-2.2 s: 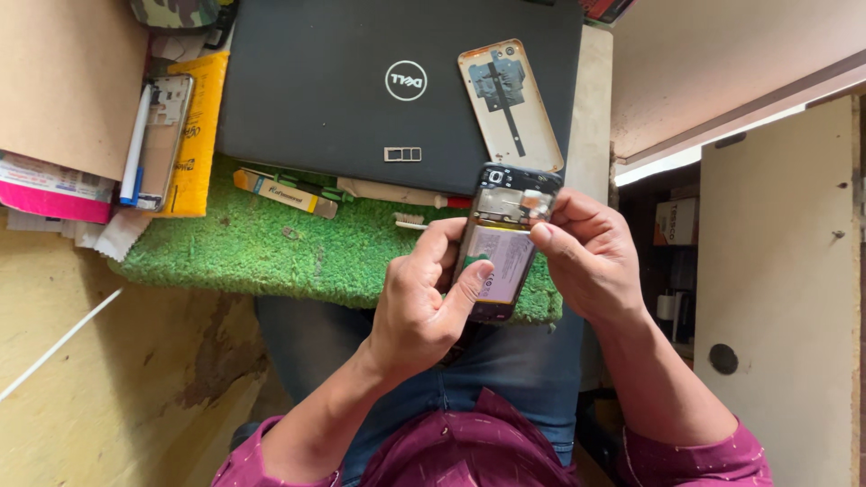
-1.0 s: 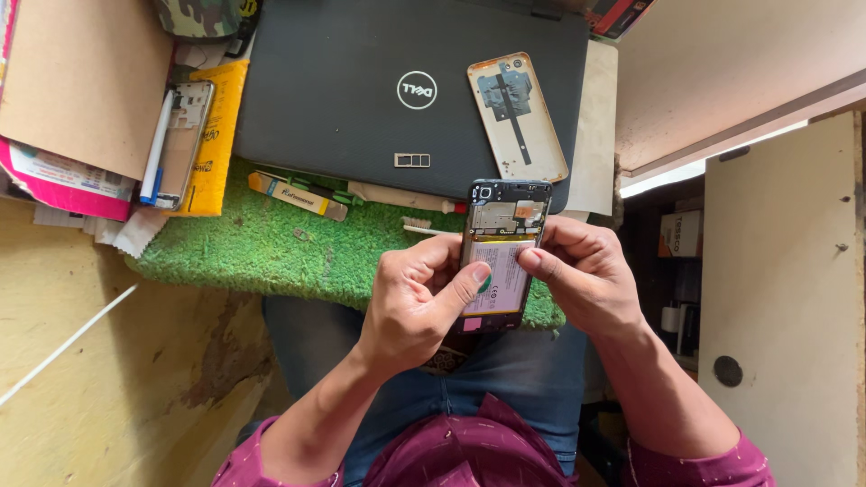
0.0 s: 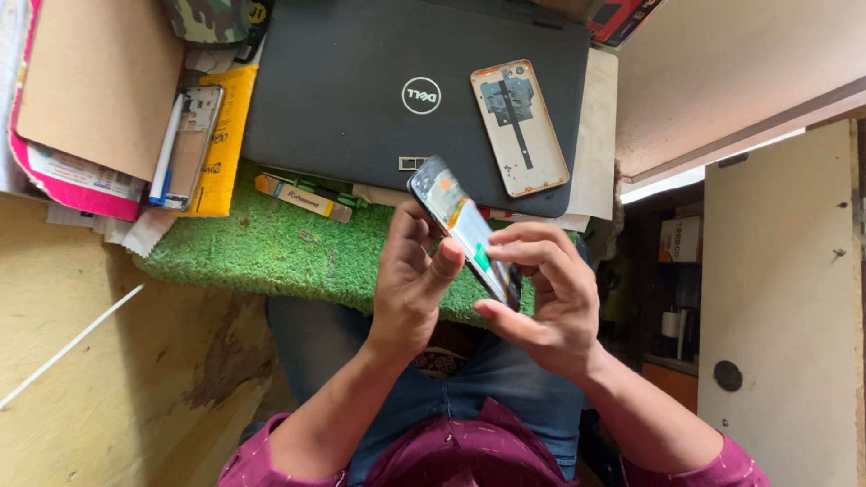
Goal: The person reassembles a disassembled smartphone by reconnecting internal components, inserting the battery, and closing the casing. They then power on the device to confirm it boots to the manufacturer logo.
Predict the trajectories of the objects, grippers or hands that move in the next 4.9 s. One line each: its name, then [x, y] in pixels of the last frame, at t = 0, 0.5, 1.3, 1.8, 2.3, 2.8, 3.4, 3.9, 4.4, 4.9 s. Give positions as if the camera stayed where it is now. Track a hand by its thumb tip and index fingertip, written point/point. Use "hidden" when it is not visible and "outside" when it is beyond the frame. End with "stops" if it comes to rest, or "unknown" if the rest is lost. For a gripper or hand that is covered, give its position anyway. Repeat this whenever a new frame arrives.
Vivo smartphone without back cover: [464, 233] [443, 266] [447, 284] stops
left hand: [452, 247]/[448, 208] [405, 259]/[415, 248] [452, 269]/[436, 267] [452, 266]/[436, 262] [455, 266]/[437, 262] [458, 267]/[437, 263] [458, 268]/[440, 262] [458, 267]/[441, 261] [459, 263]/[440, 258] [457, 254]/[441, 251]
right hand: [473, 307]/[494, 248] [489, 320]/[467, 281] [481, 289]/[482, 298] [481, 289]/[482, 300] [482, 291]/[486, 304] [483, 292]/[487, 305] [483, 293]/[489, 306] [484, 292]/[488, 304] [483, 290]/[486, 302] [484, 283]/[482, 291]

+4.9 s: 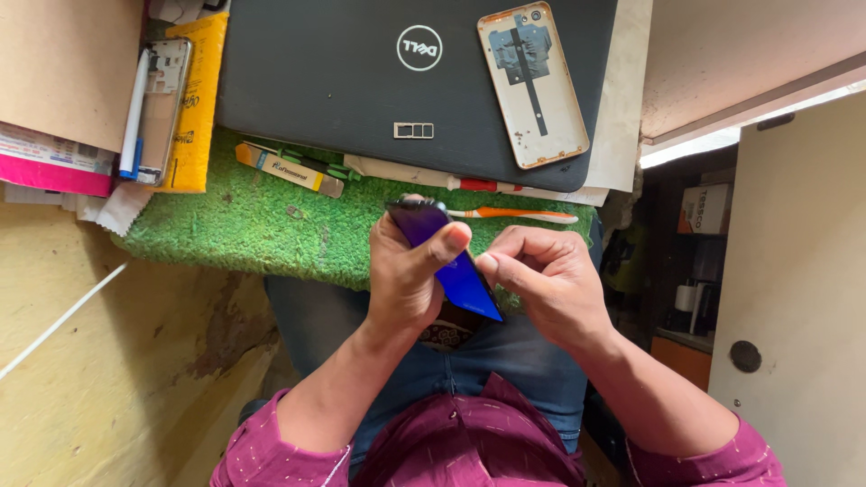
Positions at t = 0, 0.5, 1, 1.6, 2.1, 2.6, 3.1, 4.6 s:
Vivo smartphone without back cover: [447, 260] [468, 219] [476, 207] [489, 233] [495, 242] [505, 252] [512, 263] [485, 181]
left hand: [459, 231]/[443, 226] [454, 204]/[460, 188] [465, 220]/[466, 220] [477, 244]/[466, 254] [480, 254]/[486, 248] [491, 264]/[489, 268] [501, 278]/[484, 283] [449, 222]/[460, 207]
right hand: [488, 260]/[487, 269] [507, 229]/[503, 221] [516, 220]/[509, 217] [529, 221]/[525, 226] [525, 247]/[535, 190] [532, 226]/[546, 190] [516, 245]/[546, 208] [523, 226]/[516, 216]

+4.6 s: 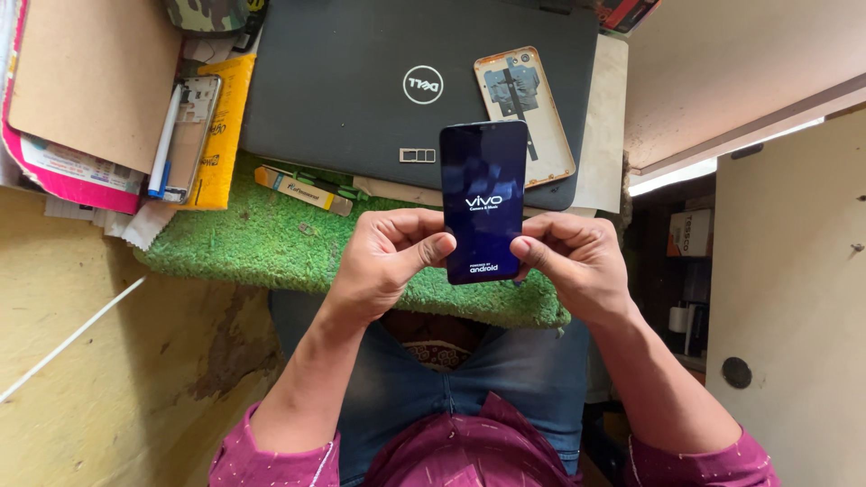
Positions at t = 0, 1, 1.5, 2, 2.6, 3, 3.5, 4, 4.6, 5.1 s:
Vivo smartphone without back cover: [483, 203] [483, 212] [475, 217] [479, 218] [481, 215] [481, 217] [481, 223] [485, 230] [486, 239] [466, 249]
left hand: [449, 240]/[460, 227] [488, 286]/[431, 162] [484, 293]/[427, 173] [485, 291]/[431, 172] [485, 287]/[433, 171] [483, 288]/[436, 173] [483, 294]/[434, 179] [484, 306]/[441, 183] [487, 296]/[458, 201] [449, 243]/[453, 268]
right hand: [519, 245]/[512, 236] [511, 249]/[505, 240] outside unknown

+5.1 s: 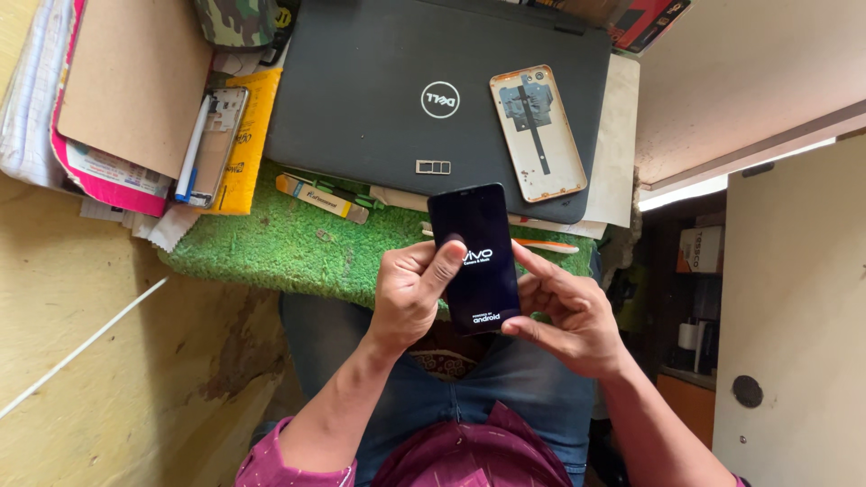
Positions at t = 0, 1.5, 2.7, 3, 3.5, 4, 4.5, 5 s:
Vivo smartphone without back cover: [476, 258] [431, 280] [440, 295] [445, 296] [450, 300] [452, 303] [454, 304] [460, 304]
left hand: [460, 252]/[463, 277] [443, 302]/[468, 230] [459, 358]/[505, 239] [456, 368]/[509, 239] [450, 379]/[513, 240] [464, 380]/[516, 252] [469, 383]/[521, 249] [484, 386]/[522, 250]
right hand: [505, 330]/[513, 240] [490, 329]/[490, 324] [482, 365]/[470, 296] [482, 365]/[473, 294] [481, 364]/[454, 320] [470, 370]/[472, 289] [465, 373]/[467, 302] [467, 369]/[475, 288]

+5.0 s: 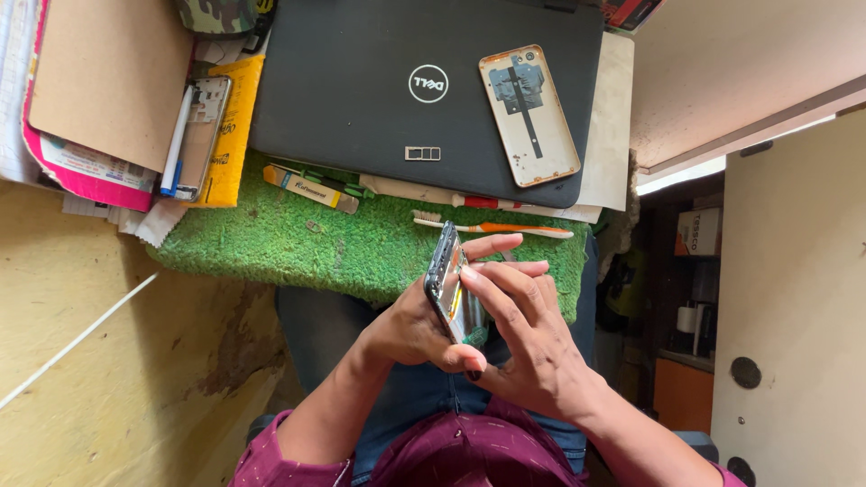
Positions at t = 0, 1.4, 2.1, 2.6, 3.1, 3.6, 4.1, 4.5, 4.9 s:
Vivo smartphone without back cover: [455, 294] [459, 291] [472, 249] [482, 232] [479, 235] [479, 237] [500, 260] [514, 277] [528, 291]
left hand: [479, 375]/[516, 237] [495, 362]/[513, 248] [448, 250]/[474, 220] [442, 236]/[478, 228] [441, 238]/[480, 233] [441, 234]/[490, 227] [462, 254]/[502, 257] [476, 265]/[524, 271] [487, 280]/[541, 290]
right hand: [464, 358]/[470, 277] [471, 362]/[463, 293] [478, 331]/[499, 222] [482, 303]/[520, 212] [479, 308]/[518, 219] [479, 310]/[518, 219] [509, 290]/[543, 208] [567, 242]/[566, 231] [585, 239]/[545, 230]

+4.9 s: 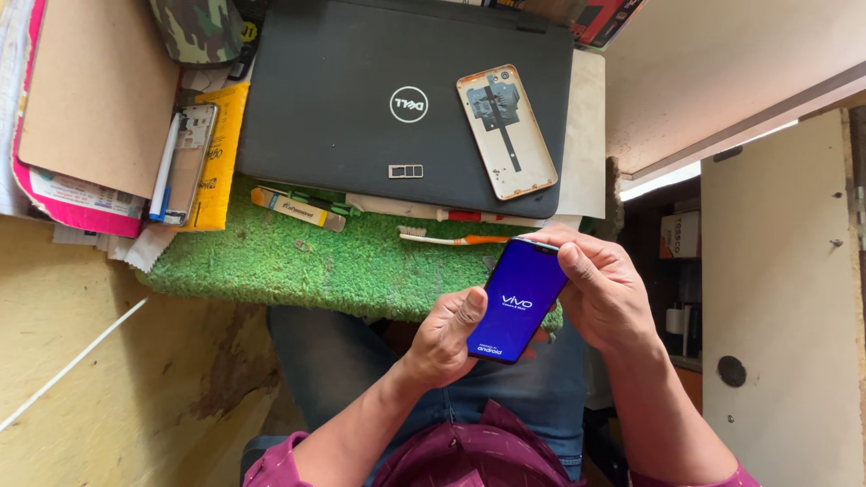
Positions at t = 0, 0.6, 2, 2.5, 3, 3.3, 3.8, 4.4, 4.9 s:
Vivo smartphone without back cover: [517, 300] [525, 307] [447, 240] [423, 292] [420, 276] [427, 262] [432, 269] stops
left hand: [476, 291]/[530, 299] [488, 305]/[534, 322] [394, 246]/[435, 215] [337, 237]/[379, 222] [397, 315]/[393, 237] [407, 302]/[401, 227] [411, 305]/[407, 233] [422, 292]/[407, 228] [408, 265]/[397, 224]
right hand: [569, 247]/[531, 240] [550, 259]/[542, 254] [485, 298]/[486, 292] [491, 297]/[490, 282] [475, 312]/[481, 284] [504, 298]/[512, 271] [521, 261]/[510, 231] [512, 262]/[509, 237] [521, 255]/[520, 239]

